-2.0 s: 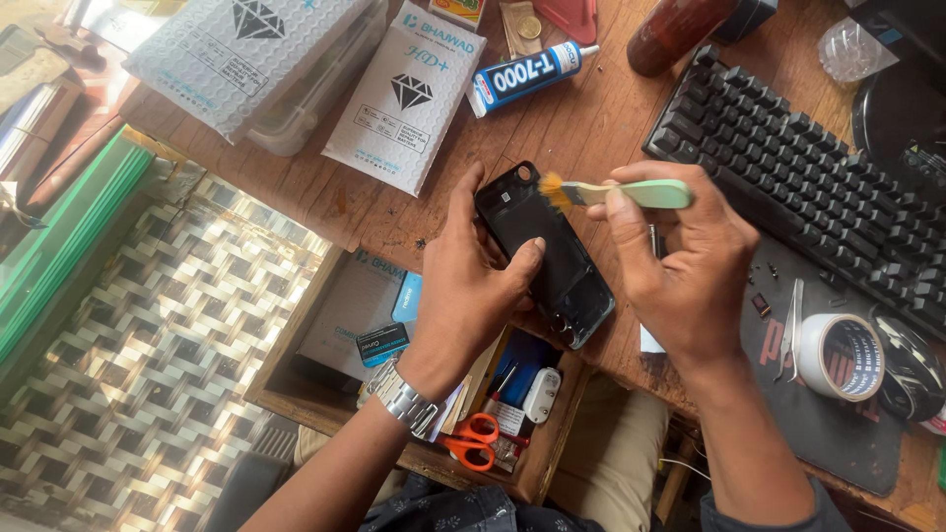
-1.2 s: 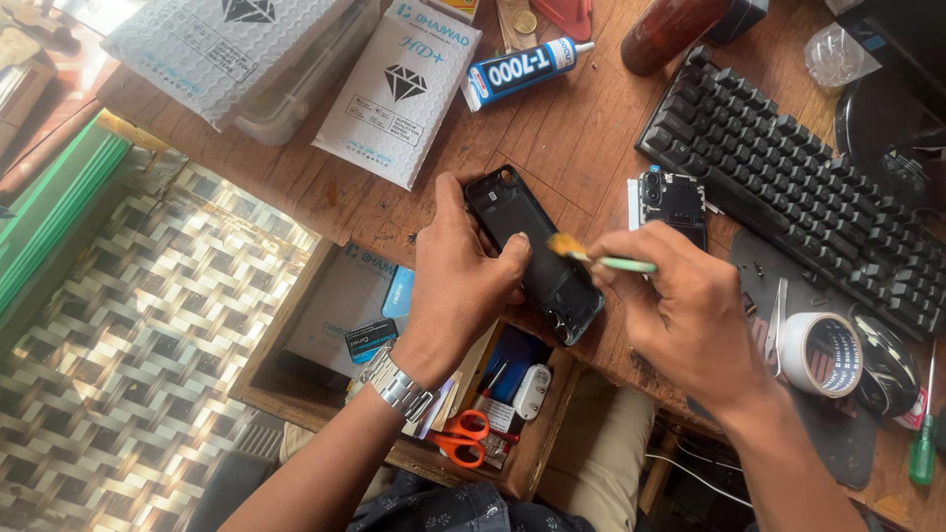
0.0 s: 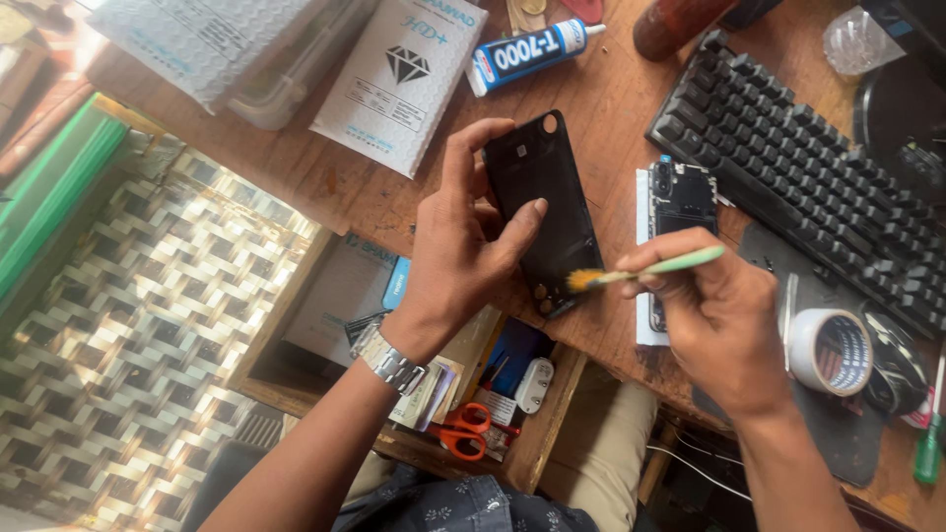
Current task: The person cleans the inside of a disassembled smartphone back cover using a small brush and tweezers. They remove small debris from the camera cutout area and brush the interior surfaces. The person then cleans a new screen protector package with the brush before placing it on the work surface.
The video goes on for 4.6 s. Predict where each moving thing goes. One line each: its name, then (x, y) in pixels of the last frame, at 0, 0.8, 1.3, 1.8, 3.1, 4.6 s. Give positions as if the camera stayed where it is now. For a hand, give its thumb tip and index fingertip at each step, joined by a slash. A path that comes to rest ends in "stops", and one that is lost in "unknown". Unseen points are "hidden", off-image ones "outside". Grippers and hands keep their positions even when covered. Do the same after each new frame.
black phone back cover: (544, 214) (542, 213) (538, 199) (512, 213) (531, 204) (525, 202)
small brush with mint-green handle: (645, 269) (591, 303) (703, 226) (651, 244) (620, 246) (629, 197)
left hand: (541, 205)/(505, 120) (538, 204)/(497, 128) (521, 198)/(460, 167) (483, 260)/(473, 240) (506, 260)/(508, 207) (495, 249)/(497, 215)
right hand: (633, 280)/(620, 270) (591, 291)/(580, 284) (703, 225)/(690, 227) (635, 244)/(647, 223) (593, 240)/(597, 229) (616, 209)/(626, 198)

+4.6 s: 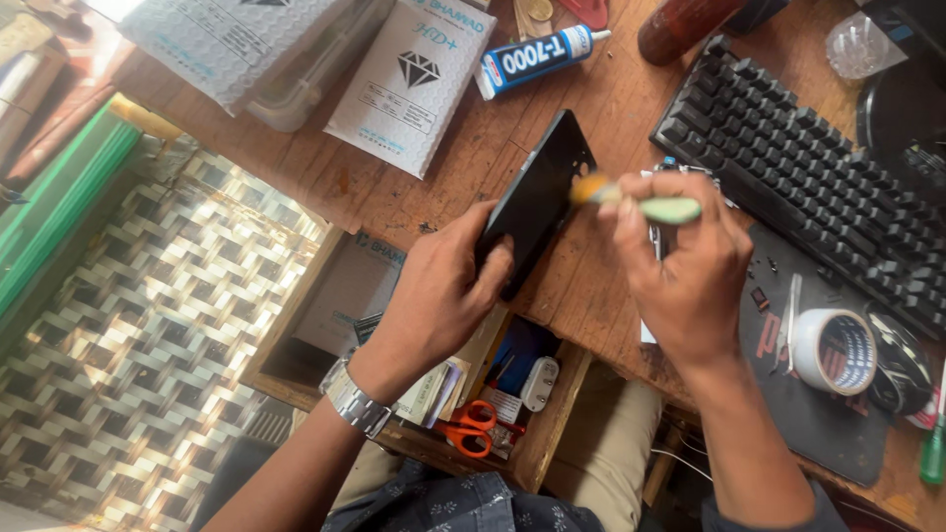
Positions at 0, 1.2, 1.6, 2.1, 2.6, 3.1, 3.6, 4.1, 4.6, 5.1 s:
black phone back cover: (535, 204) (522, 218) (515, 216) (519, 223) (517, 220) (516, 217) (516, 220) (539, 181) (536, 202) (515, 221)
small brush with mint-green handle: (636, 199) (617, 138) (623, 121) (553, 174) (618, 132) (625, 127) (568, 153) (759, 184) (792, 225) (788, 216)
left hand: (506, 249)/(508, 217) (495, 243)/(479, 197) (486, 238)/(472, 193) (491, 241)/(478, 202) (487, 239)/(475, 199) (482, 237)/(468, 201) (487, 237)/(463, 199) (506, 236)/(494, 208) (492, 254)/(528, 226) (495, 248)/(478, 240)
right hand: (623, 211)/(632, 200) (615, 135)/(613, 133) (616, 117)/(614, 108) (562, 159)/(548, 152) (608, 140)/(604, 126) (606, 121)/(609, 123) (550, 151)/(556, 146) (754, 176)/(750, 176) (782, 219)/(785, 211) (774, 213)/(789, 199)

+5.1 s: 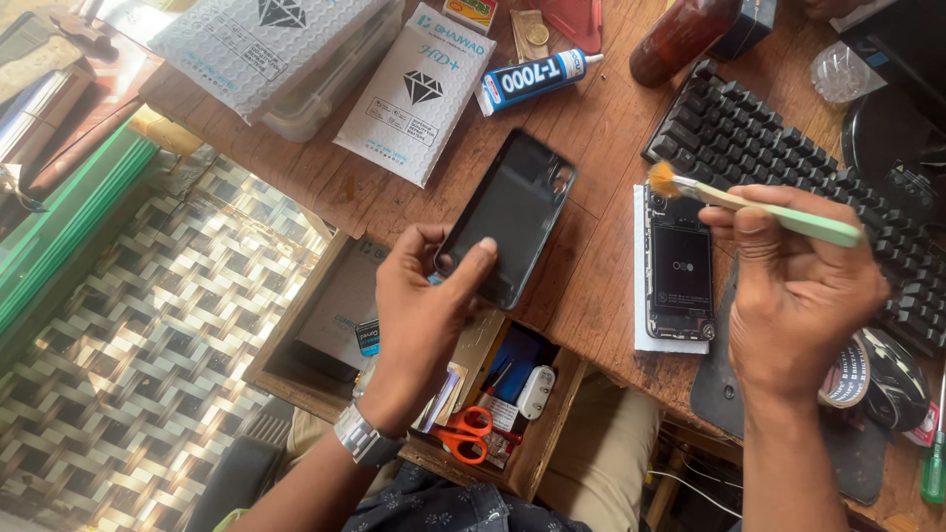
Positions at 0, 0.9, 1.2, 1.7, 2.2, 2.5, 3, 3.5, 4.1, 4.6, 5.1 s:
black phone back cover: (507, 219) (507, 250) (502, 254) (510, 253) (514, 253) (509, 254) (518, 250) (511, 250) (516, 249) (540, 240) (613, 226)
small brush with mint-green handle: (754, 208) (603, 166) (525, 178) (571, 151) (653, 142) (622, 211) (545, 219) (571, 192) (561, 219) (716, 192) (752, 169)
left hand: (488, 242)/(472, 237) (492, 279)/(469, 207) (496, 282)/(473, 207) (498, 284)/(475, 210) (499, 288)/(470, 213) (502, 286)/(470, 214) (506, 283)/(485, 206) (499, 283)/(478, 210) (506, 280)/(481, 209) (523, 282)/(497, 206) (584, 268)/(559, 167)
right hand: (742, 205)/(755, 193) (583, 156)/(578, 151) (516, 177)/(519, 168) (565, 163)/(564, 151) (662, 138)/(656, 127) (620, 222)/(618, 208) (549, 229)/(534, 204) (578, 196)/(580, 170) (565, 221)/(567, 196) (712, 168)/(697, 156) (682, 149)/(678, 124)

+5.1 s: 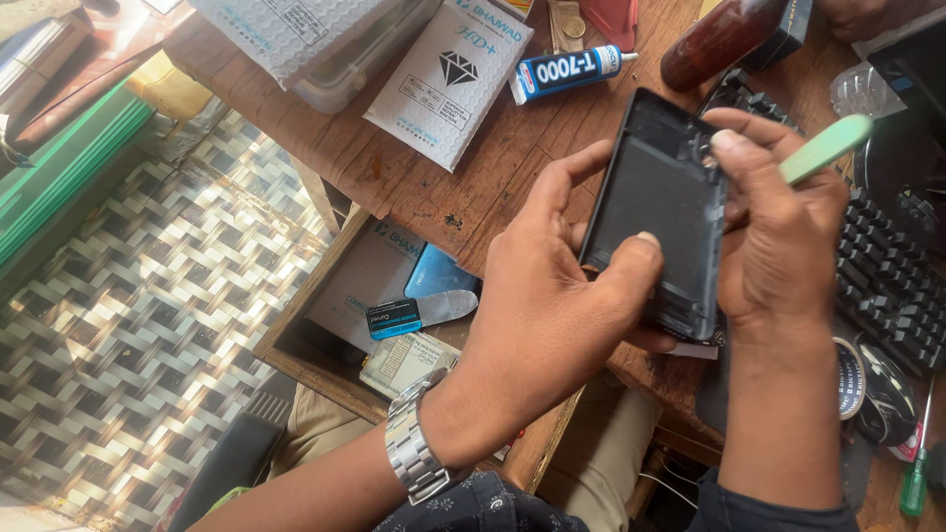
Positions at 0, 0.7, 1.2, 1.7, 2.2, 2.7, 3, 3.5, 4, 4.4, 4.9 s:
black phone back cover: (658, 214) (685, 213) (684, 216) (678, 217) (602, 258) (579, 260) (580, 264) (576, 264) (578, 263) (580, 263) (571, 259)
small brush with mint-green handle: (791, 170) (821, 144) (819, 149) (805, 150) (849, 200) (647, 235) (629, 232) (623, 220) (645, 231) (630, 232) (654, 214)
left hand: (645, 245)/(614, 151) (697, 239)/(653, 134) (694, 241)/(652, 144) (689, 235)/(648, 138) (603, 271)/(565, 184) (572, 276)/(546, 200) (576, 279)/(547, 206) (570, 281)/(546, 213) (573, 278)/(550, 211) (573, 274)/(548, 202) (565, 270)/(543, 202)
right hand: (725, 146)/(721, 123) (762, 138)/(748, 94) (757, 144)/(743, 105) (751, 146)/(735, 110) (926, 173)/(802, 163) (632, 226)/(638, 203) (612, 229)/(619, 204) (608, 219)/(613, 196) (636, 221)/(640, 204) (619, 219)/(623, 194) (627, 196)/(633, 171)

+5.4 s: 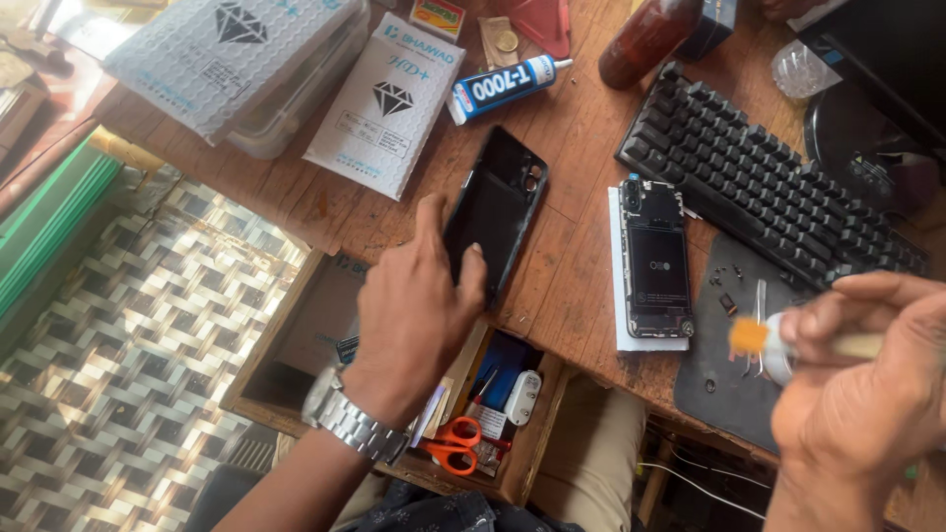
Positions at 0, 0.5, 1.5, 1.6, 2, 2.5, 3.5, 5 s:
black phone back cover: (494, 216) (488, 289) stops
small brush with mint-green handle: (835, 343) (699, 281) (679, 333) (699, 352) (669, 383) (626, 338) (563, 304) (568, 289)
opened smartphone with printed screen film: (656, 259) (656, 259) (631, 263) (627, 268) (578, 298) (545, 282) (482, 218) (490, 205)
left hand: (474, 250)/(436, 199) (497, 245)/(429, 231) (628, 217)/(623, 215) (622, 218)/(619, 211) (591, 236)/(620, 184) (541, 176)/(573, 186) (480, 172)/(460, 146) (486, 159)/(472, 134)
right hand: outside/(834, 317) (629, 271)/(708, 251) (610, 297)/(699, 253) (617, 309)/(698, 265) (620, 357)/(633, 317) (584, 302)/(574, 304) (527, 252)/(508, 252) (531, 238)/(517, 233)

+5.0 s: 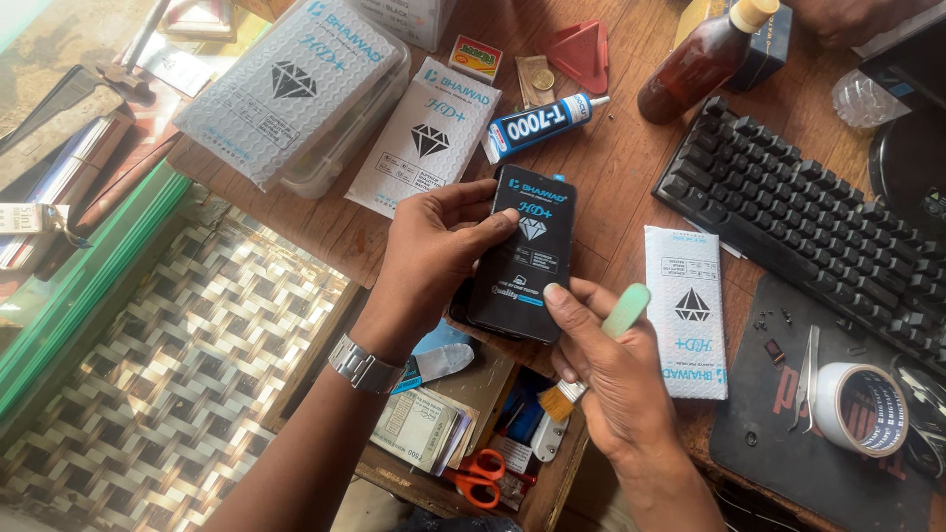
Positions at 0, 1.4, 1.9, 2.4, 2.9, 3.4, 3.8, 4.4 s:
small brush with mint-green handle: (594, 352) (751, 417) (744, 412) (771, 387) (754, 394) (725, 414) (711, 443) (745, 432)
opened smartphone with printed screen film: (522, 253) (582, 267) (579, 269) (577, 270) (577, 268) (577, 276) stops
left hand: (513, 216)/(503, 185) (587, 253)/(590, 235) (583, 258)/(582, 234) (584, 261)/(583, 234) (586, 265)/(580, 226) (590, 274)/(590, 235) (594, 280)/(591, 236) (595, 279)/(590, 237)
right hand: (556, 297)/(545, 287) (663, 362)/(677, 326) (653, 357)/(658, 344) (717, 331)/(719, 316) (687, 348)/(689, 324) (644, 378)/(646, 353) (637, 385)/(646, 368) (651, 388)/(662, 363)

